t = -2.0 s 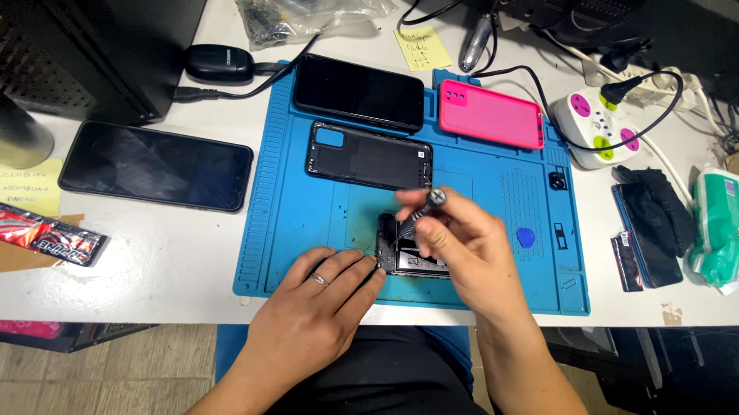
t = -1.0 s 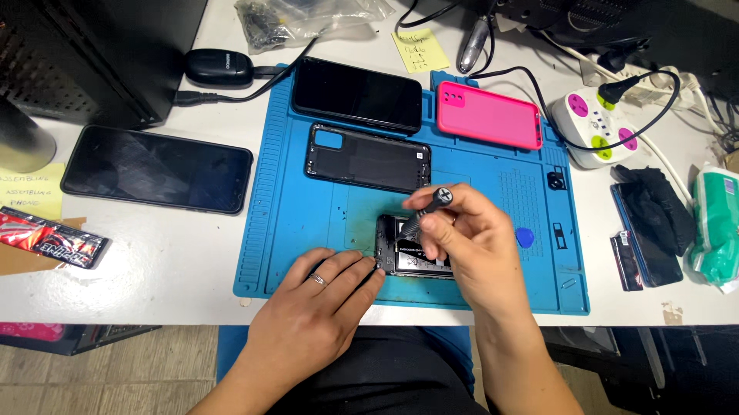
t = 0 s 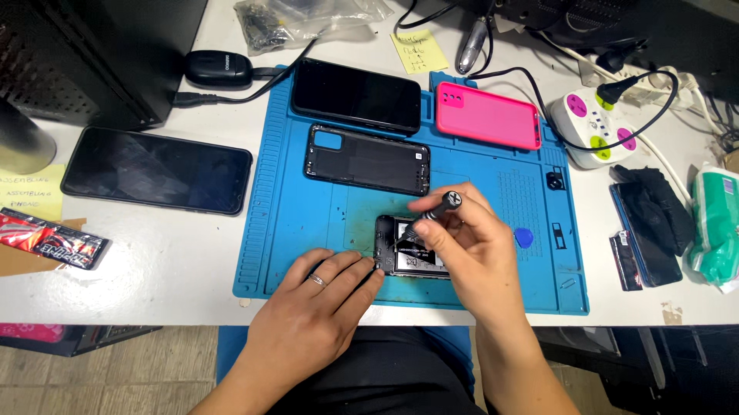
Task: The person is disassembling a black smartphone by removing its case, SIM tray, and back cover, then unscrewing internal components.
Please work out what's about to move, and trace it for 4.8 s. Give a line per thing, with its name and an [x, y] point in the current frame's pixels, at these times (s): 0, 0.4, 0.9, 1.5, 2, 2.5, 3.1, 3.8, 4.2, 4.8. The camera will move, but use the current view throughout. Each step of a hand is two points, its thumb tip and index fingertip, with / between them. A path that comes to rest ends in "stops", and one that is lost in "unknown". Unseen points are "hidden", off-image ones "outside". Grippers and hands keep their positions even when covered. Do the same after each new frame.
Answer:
black precision screwdriver: [425, 220] [431, 217] [437, 242] [449, 242] [432, 237] [449, 222] [437, 226] [421, 227] [415, 227] [409, 221]
left hand: [366, 296]/[382, 272] [364, 295]/[381, 272] [363, 296]/[381, 273] [366, 296]/[382, 275] [360, 253]/[361, 244] [334, 217]/[334, 210] [383, 296]/[380, 277] stops
right hand: [418, 223]/[413, 210] [432, 221]/[430, 201] [428, 248]/[432, 235] [454, 244]/[453, 235] [440, 241]/[435, 228] [453, 223]/[455, 212] [438, 231]/[438, 217] [418, 233]/[421, 222] [412, 232]/[408, 223] [411, 226]/[413, 213]

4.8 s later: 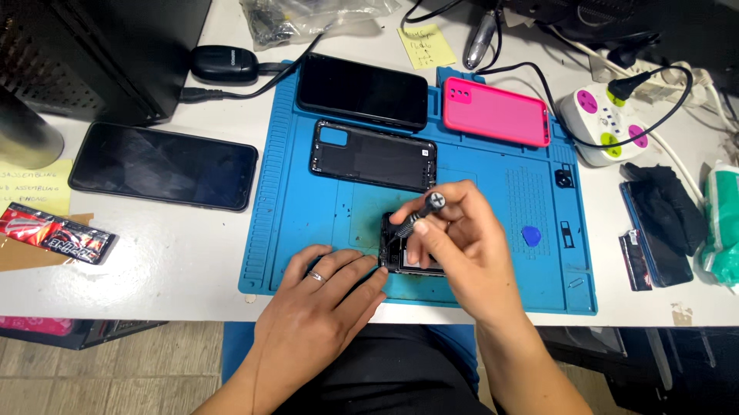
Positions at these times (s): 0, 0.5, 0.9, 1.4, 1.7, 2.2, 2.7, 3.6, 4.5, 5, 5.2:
black precision screwdriver: [416, 218] [416, 223] [418, 220] [419, 213] [420, 216] [421, 220] [418, 219] [430, 219] [431, 244] [429, 233] [429, 232]
right hand: [418, 223]/[419, 210] [408, 225]/[420, 214] [414, 223]/[411, 211] [422, 216]/[422, 195] [424, 218]/[414, 206] [419, 222]/[422, 214] [426, 219]/[419, 215] [431, 223]/[428, 204] [431, 249]/[429, 235] [430, 238]/[426, 226] [428, 237]/[425, 227]

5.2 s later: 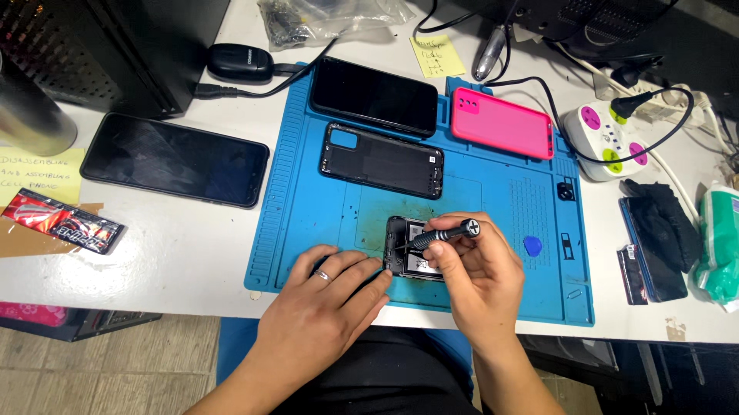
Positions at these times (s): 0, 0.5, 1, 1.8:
right hand: [436, 241]/[433, 231] [427, 236]/[429, 221] [422, 233]/[414, 218] [434, 229]/[427, 222]

